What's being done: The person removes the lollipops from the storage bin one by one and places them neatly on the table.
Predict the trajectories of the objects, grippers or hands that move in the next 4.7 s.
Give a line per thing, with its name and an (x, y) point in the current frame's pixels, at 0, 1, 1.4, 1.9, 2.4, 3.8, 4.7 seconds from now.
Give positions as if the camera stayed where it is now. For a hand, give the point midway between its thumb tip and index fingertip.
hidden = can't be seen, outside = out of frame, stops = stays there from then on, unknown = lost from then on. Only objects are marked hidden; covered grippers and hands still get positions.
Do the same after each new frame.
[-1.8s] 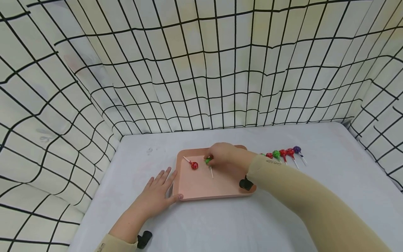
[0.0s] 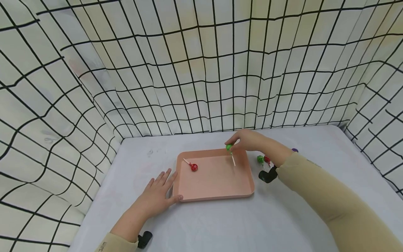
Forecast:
green lollipop: (229, 149) (275, 147) (295, 149) (304, 150) stops
right hand: (220, 147) (263, 145) (283, 148) (292, 149) (289, 150) (282, 145) (254, 146)

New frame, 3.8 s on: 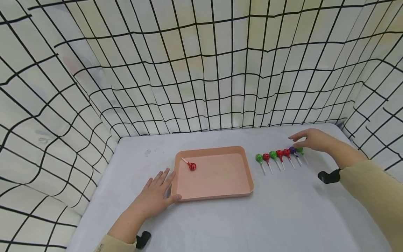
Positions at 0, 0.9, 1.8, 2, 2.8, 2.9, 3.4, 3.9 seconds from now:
right hand: (281, 143) (253, 144) (220, 148) (212, 152) (191, 163) (189, 164) (183, 168) (186, 170)

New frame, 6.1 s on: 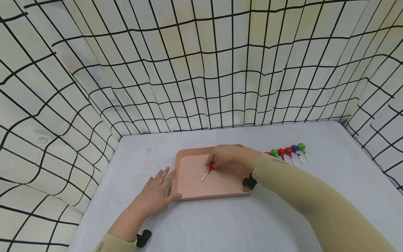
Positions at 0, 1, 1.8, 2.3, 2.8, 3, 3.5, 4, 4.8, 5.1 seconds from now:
red lollipop: (211, 168) (214, 168) (214, 167) (215, 166) (217, 164) (219, 161) (225, 154) (239, 150) (275, 146) (290, 146)
right hand: (203, 166) (204, 166) (203, 166) (204, 165) (206, 162) (208, 160) (215, 153) (229, 148) (265, 145) (280, 144)

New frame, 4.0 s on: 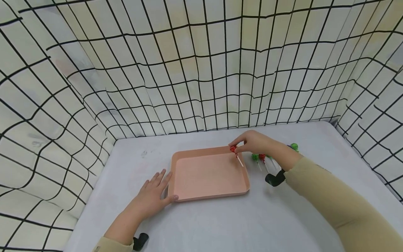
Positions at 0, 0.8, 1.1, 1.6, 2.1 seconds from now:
red lollipop: (234, 150) (269, 146) (283, 146) (302, 144) (303, 145)
right hand: (224, 149) (259, 145) (273, 144) (290, 143) (291, 144)

